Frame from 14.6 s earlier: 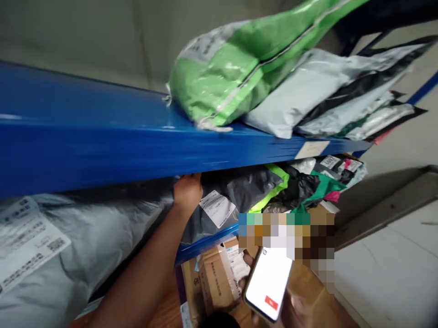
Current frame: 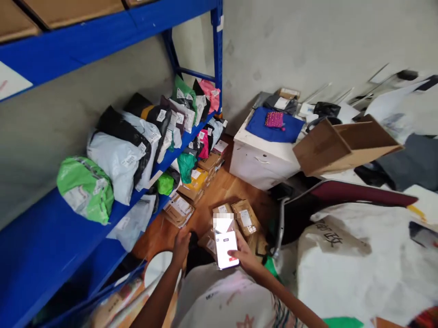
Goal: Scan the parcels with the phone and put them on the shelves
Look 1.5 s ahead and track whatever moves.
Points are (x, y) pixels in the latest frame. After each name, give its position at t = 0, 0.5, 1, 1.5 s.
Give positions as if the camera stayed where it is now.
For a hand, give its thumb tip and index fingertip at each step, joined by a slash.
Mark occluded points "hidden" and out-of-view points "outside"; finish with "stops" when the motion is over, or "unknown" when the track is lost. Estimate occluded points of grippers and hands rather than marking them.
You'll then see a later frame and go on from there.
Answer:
smartphone: (225, 241) (264, 253) (271, 277) outside
right hand: (229, 256)/(228, 233) (265, 253)/(260, 238) (281, 280)/(268, 263) outside/(255, 311)

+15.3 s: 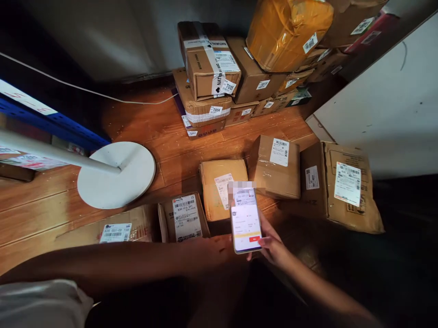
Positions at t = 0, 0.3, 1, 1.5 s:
smartphone: (245, 218) (265, 204) (196, 265) (173, 264)
small cardboard box with white label: (183, 220) (184, 223) (170, 209) (165, 207)
left hand: (220, 274)/(228, 255) (183, 249)/(186, 240) (161, 220)/(155, 224) (116, 215)/(106, 232)
right hand: (256, 243)/(250, 205) (273, 220)/(269, 193) (206, 295)/(199, 241) (179, 292)/(183, 233)

